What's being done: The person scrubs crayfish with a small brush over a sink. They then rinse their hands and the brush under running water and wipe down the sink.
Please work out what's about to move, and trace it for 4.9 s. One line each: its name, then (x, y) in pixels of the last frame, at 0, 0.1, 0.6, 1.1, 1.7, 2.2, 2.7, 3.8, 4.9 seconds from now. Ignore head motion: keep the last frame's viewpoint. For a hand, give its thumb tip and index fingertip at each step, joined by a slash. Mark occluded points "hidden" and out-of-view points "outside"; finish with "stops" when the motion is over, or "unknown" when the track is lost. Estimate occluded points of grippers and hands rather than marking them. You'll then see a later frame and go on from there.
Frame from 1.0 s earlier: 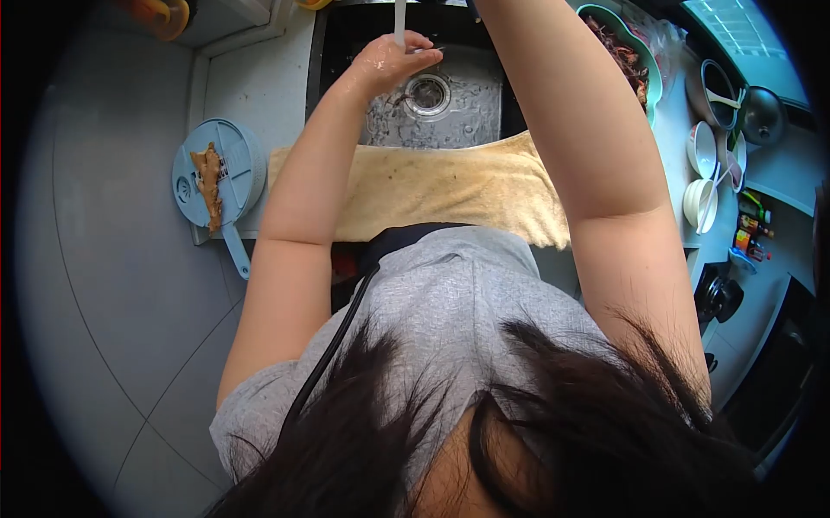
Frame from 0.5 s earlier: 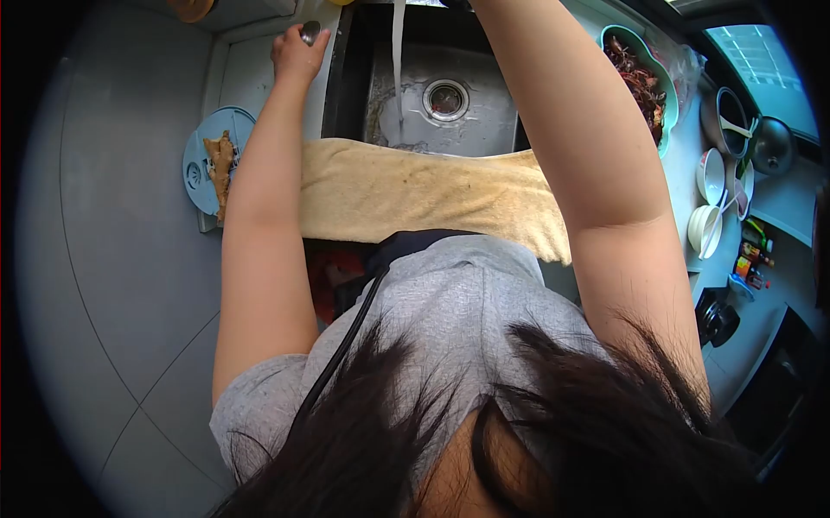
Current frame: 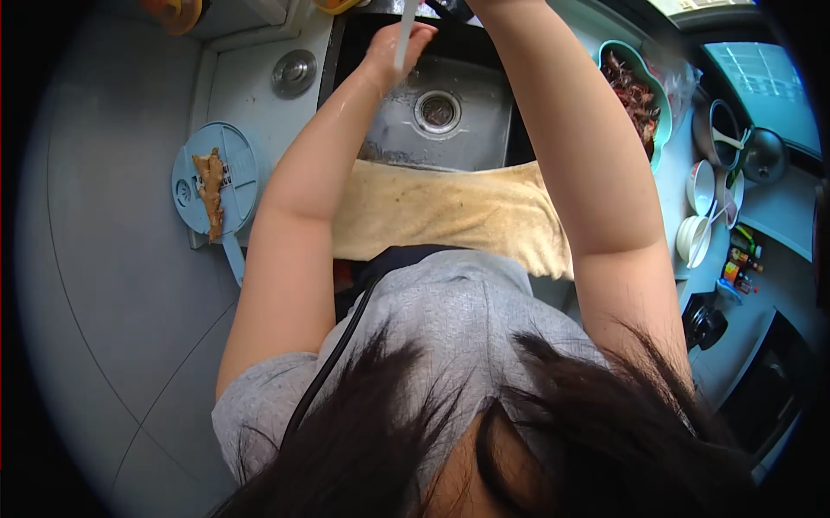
toothbrush with blue handle: hidden hidden hidden (495, 132) (510, 132) (479, 113) (588, 21) (504, 128) hidden
white cloth with pink trim: hidden hidden hidden (417, 66) (421, 54) (470, 83) outside (454, 86) outside
left hand: (433, 32)/(433, 32) (449, 19)/(446, 22) (413, 33)/(412, 39) (395, 167)/(384, 164) (412, 52)/(411, 52) (472, 73)/(479, 63) outside (451, 87)/(442, 88) unknown
right hand: outside outside outside (490, 110)/(487, 115) (503, 140)/(504, 136) (484, 75)/(466, 80) outside (499, 129)/(502, 122) unknown

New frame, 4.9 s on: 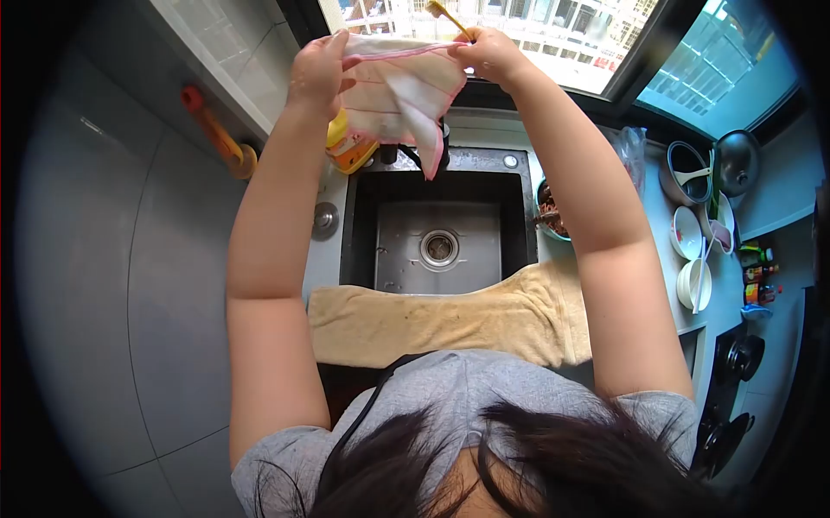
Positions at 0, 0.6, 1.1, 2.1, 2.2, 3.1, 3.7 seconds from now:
toothbrush with blue handle: (464, 31) (478, 265) (483, 299) stops
white cloth with pink trim: (399, 93) (395, 142) stops
metal drain strainer basket: (440, 247) (440, 247) (440, 247) (441, 241) (441, 241) (436, 242) (413, 234)
left hand: (344, 32)/(349, 36) (372, 239)/(377, 242) (403, 257)/(398, 259) (442, 246)/(436, 244) (444, 240)/(439, 240) (435, 243)/(432, 243) (418, 248)/(408, 222)
right hand: (447, 44)/(449, 45) (480, 268)/(479, 264) (479, 299)/(476, 291) stops

